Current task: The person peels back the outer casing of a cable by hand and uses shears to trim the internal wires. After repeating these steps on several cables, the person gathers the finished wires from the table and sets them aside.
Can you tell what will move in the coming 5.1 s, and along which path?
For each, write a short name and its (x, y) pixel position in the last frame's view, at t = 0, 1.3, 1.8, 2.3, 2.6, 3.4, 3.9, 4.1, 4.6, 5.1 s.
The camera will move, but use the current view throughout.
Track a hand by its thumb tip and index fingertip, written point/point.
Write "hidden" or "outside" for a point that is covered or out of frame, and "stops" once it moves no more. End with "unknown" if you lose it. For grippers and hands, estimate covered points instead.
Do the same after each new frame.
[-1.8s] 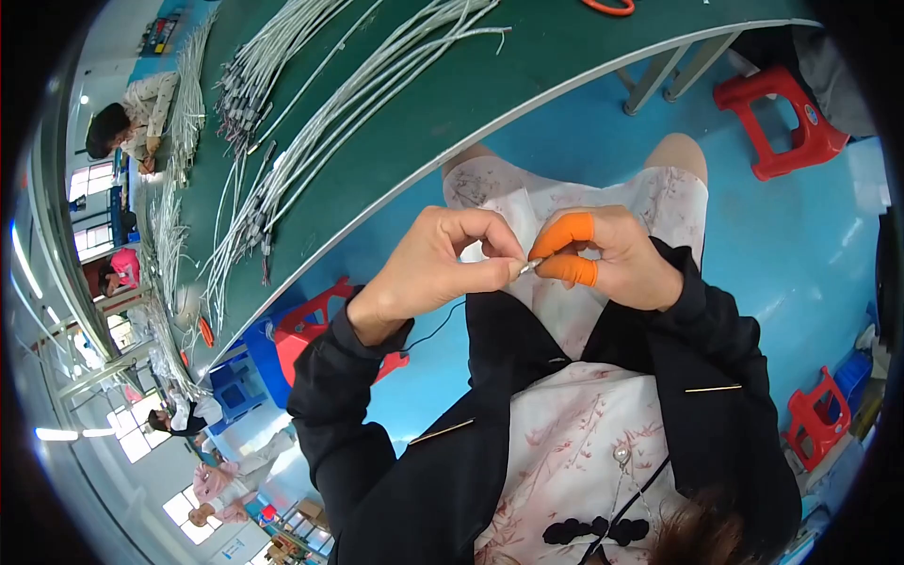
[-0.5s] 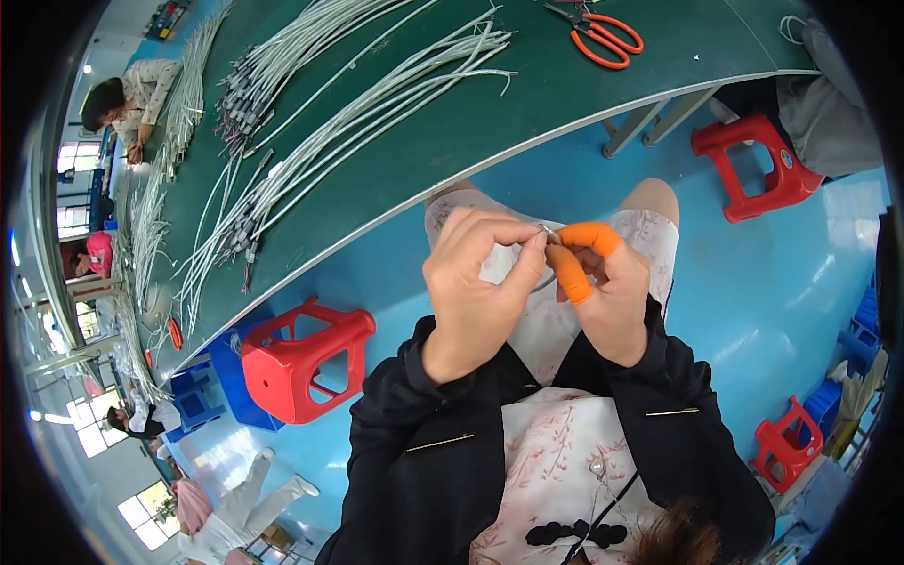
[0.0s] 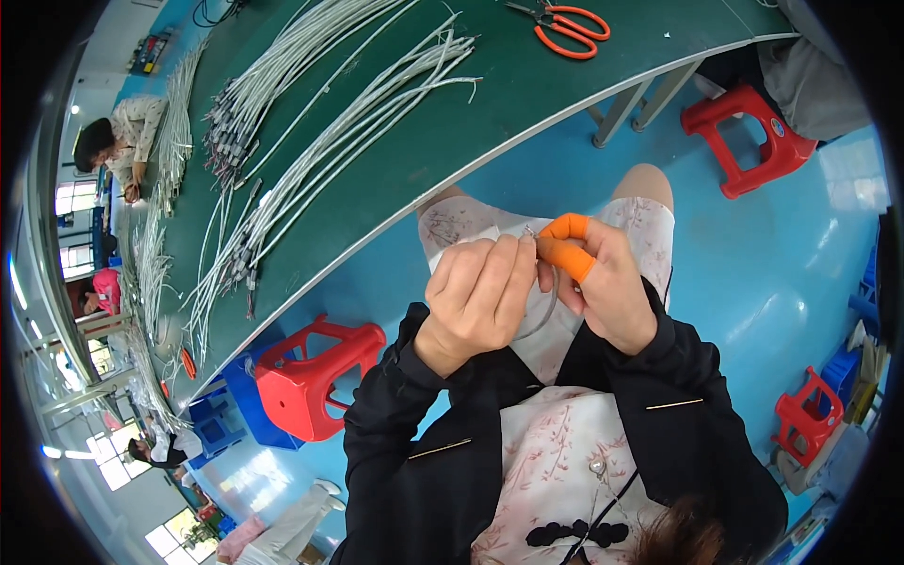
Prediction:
white cable: (544, 319) (511, 308) (507, 298) (548, 254) (531, 303) (512, 338) (489, 277) (487, 274) (499, 270) (500, 266)
left hand: (514, 255)/(528, 247) (492, 262)/(493, 250) (514, 275)/(515, 269) (517, 242)/(524, 231) (510, 256)/(515, 241) (525, 250)/(535, 239) (534, 240)/(531, 226) (539, 234)/(541, 221) (543, 229)/(545, 217) (551, 238)/(553, 225)
right hand: (547, 245)/(535, 250) (542, 249)/(531, 242) (533, 287)/(526, 285) (563, 225)/(538, 237) (566, 218)/(541, 246) (551, 238)/(528, 271) (560, 219)/(557, 200) (558, 231)/(558, 215) (582, 218)/(568, 213) (577, 222)/(584, 209)

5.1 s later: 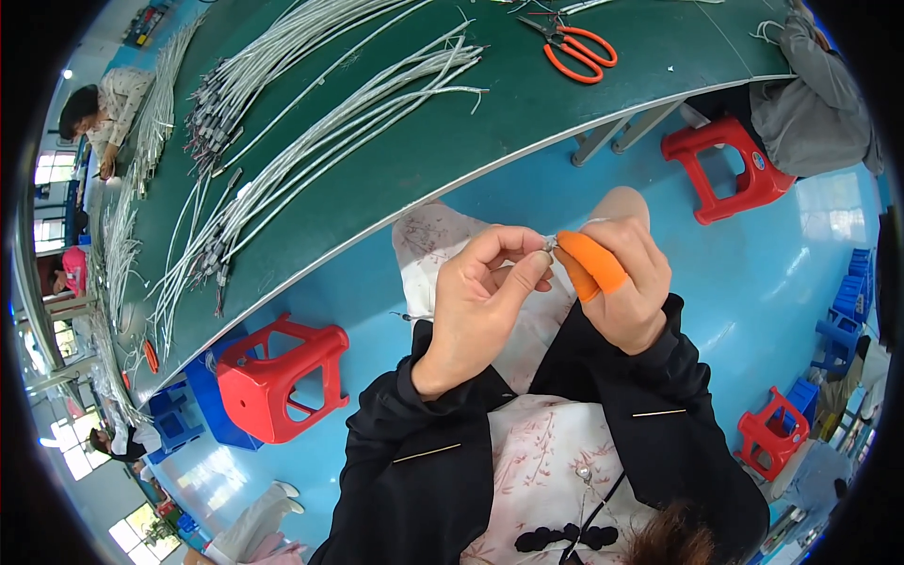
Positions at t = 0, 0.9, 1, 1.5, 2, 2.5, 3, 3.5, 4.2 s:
white cable: (487, 282) (494, 288) (494, 289) (493, 287) (502, 290) (486, 282) (495, 293) (458, 297) (462, 292)
left hand: (540, 259)/(542, 245) (547, 269)/(549, 256) (550, 270)/(553, 257) (549, 268)/(549, 255) (552, 272)/(553, 258) (531, 252)/(533, 242) (552, 272)/(553, 258) (558, 275)/(556, 264) (567, 274)/(562, 256)
right hand: (566, 244)/(576, 233) (574, 265)/(587, 244) (569, 268)/(582, 251) (604, 263)/(601, 255) (577, 277)/(590, 259) (598, 276)/(608, 258) (578, 283)/(578, 265) (599, 263)/(593, 247) (595, 257)/(597, 242)

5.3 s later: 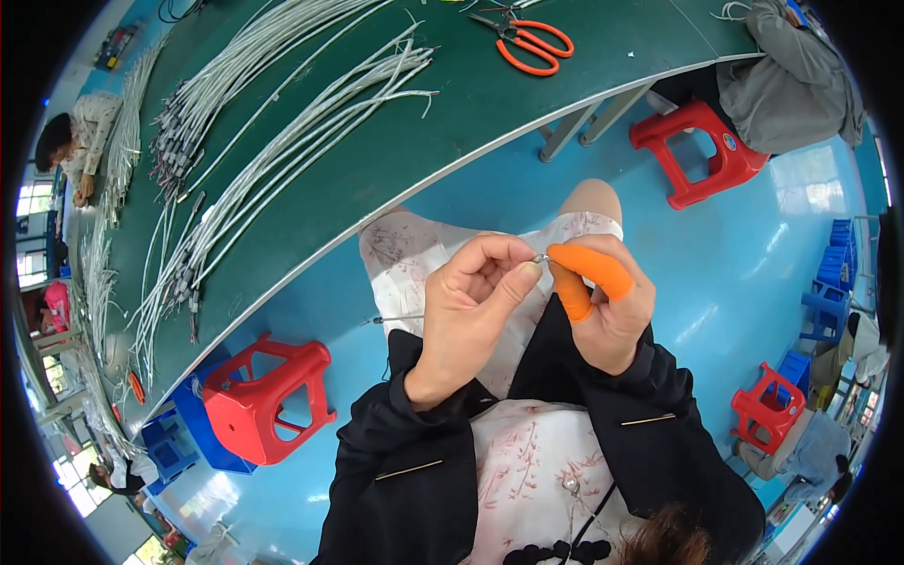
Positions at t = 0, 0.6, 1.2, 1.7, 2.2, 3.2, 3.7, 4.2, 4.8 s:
white cable: (427, 315) (424, 296) (414, 301) (420, 297) (412, 298) (422, 303) (414, 309) (393, 319) (253, 205)
left hand: (534, 274)/(530, 255) (524, 266)/(520, 256) (521, 271)/(514, 256) (509, 273)/(516, 253) (504, 274)/(513, 264) (495, 267)/(493, 256) (489, 257)/(494, 250) (480, 240)/(482, 228) (185, 326)/(187, 317)
right hand: (554, 264)/(560, 249) (550, 265)/(554, 244) (537, 269)/(543, 247) (555, 254)/(554, 242) (565, 253)/(558, 241) (634, 208)/(636, 183) (572, 208)/(576, 173) (498, 233)/(490, 217) (495, 14)/outside

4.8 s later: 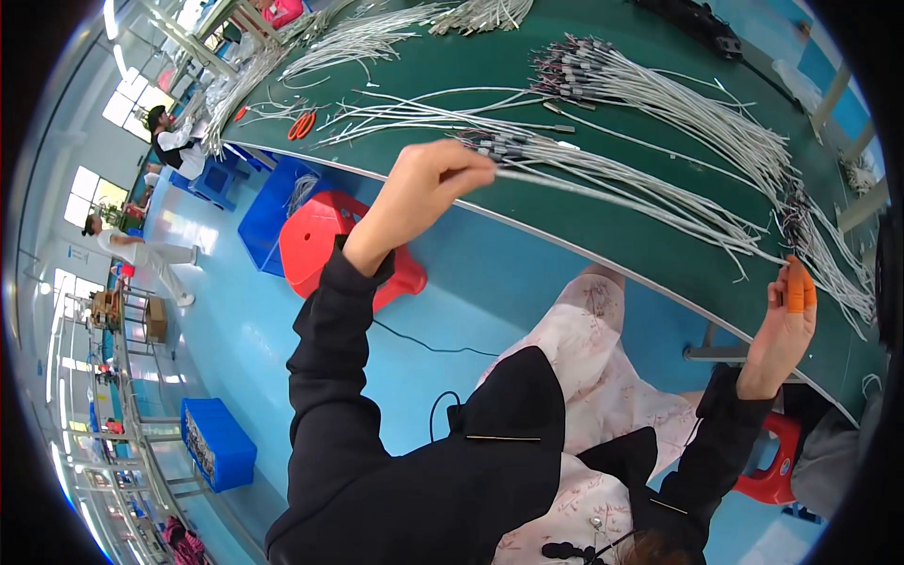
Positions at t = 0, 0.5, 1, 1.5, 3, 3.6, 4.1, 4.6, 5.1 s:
white cable: hidden hidden hidden (691, 106) (668, 379) (653, 378) (629, 337) (626, 328) (634, 339)
orange-handled shears: (782, 291) (782, 291) (782, 291) (782, 291) (782, 291) (782, 291) (780, 293) (780, 294) (709, 415)
left hand: (495, 178)/(498, 175) (574, 149)/(573, 140) (622, 80)/(625, 75) (634, 63)/(636, 61) (684, 370)/(691, 367) (675, 392)/(681, 388) (674, 377)/(681, 375) (691, 349)/(697, 350) (691, 374)/(697, 370)
right hand: (797, 279)/(799, 260) (779, 273)/(791, 267) (769, 298)/(775, 289) (766, 296)/(772, 289) (645, 396)/(658, 372) (697, 399)/(707, 388) (798, 310)/(804, 303) (785, 318)/(791, 309) (700, 421)/(720, 394)

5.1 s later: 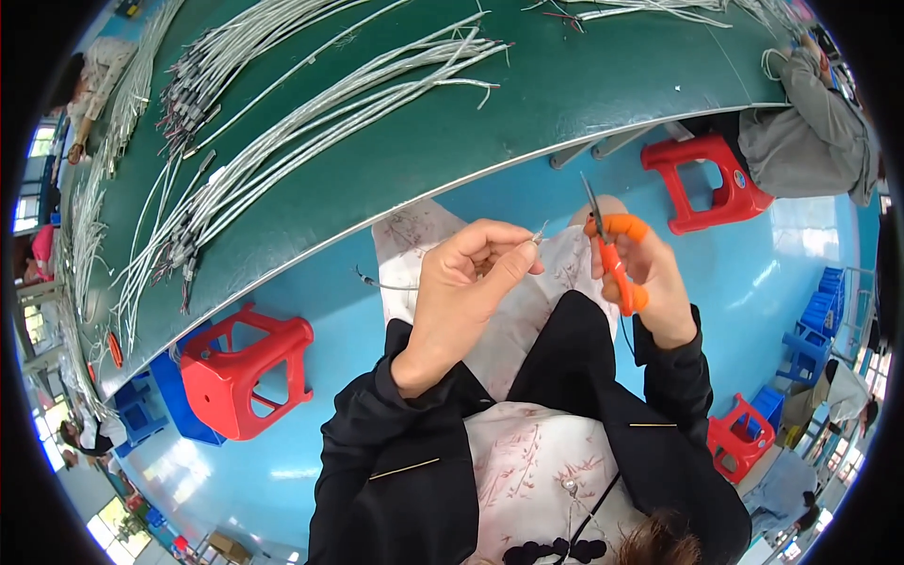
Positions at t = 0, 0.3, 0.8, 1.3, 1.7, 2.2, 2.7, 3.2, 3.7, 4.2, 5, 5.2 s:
white cable: (418, 288) (419, 294) (420, 296) (421, 295) (419, 295) (420, 292) (424, 292) (425, 293) (474, 289) (486, 290) stops
orange-handled shears: (606, 250) (582, 291) (559, 292) (553, 297) stops
left hand: (526, 255)/(532, 242) (528, 264)/(532, 248) (526, 274)/(530, 259) (524, 275)/(528, 263) (523, 278)/(527, 265) (520, 273)/(524, 264) (521, 277)/(529, 265) (522, 279)/(528, 266) (517, 276)/(516, 265) (512, 281)/(524, 277) (515, 284)/(528, 288) (514, 282)/(527, 292)
right hand: (596, 278)/(595, 225) (562, 325)/(579, 265) (542, 331)/(569, 266) (541, 332)/(562, 270) (545, 323)/(562, 270) (542, 317)/(560, 266) (544, 319)/(561, 266) (549, 319)/(562, 269) (541, 317)/(560, 268) (550, 322)/(562, 272) stops

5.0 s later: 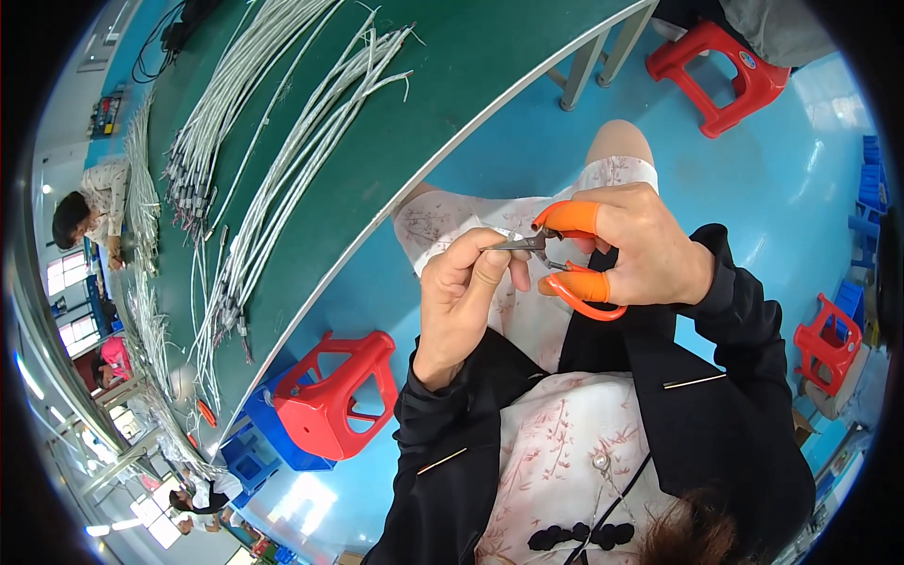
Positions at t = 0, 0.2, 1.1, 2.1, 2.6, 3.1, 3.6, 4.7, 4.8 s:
white cable: (483, 266) (481, 265) (477, 263) (484, 266) (478, 268) (481, 267) (476, 271) (423, 281) (423, 281)
left hand: (504, 253)/(522, 252) (503, 251)/(523, 255) (498, 247)/(499, 229) (500, 252)/(513, 240) (506, 246)/(514, 236) (500, 248)/(512, 241) (497, 242)/(500, 231) (504, 255)/(515, 252) (508, 255)/(516, 251)

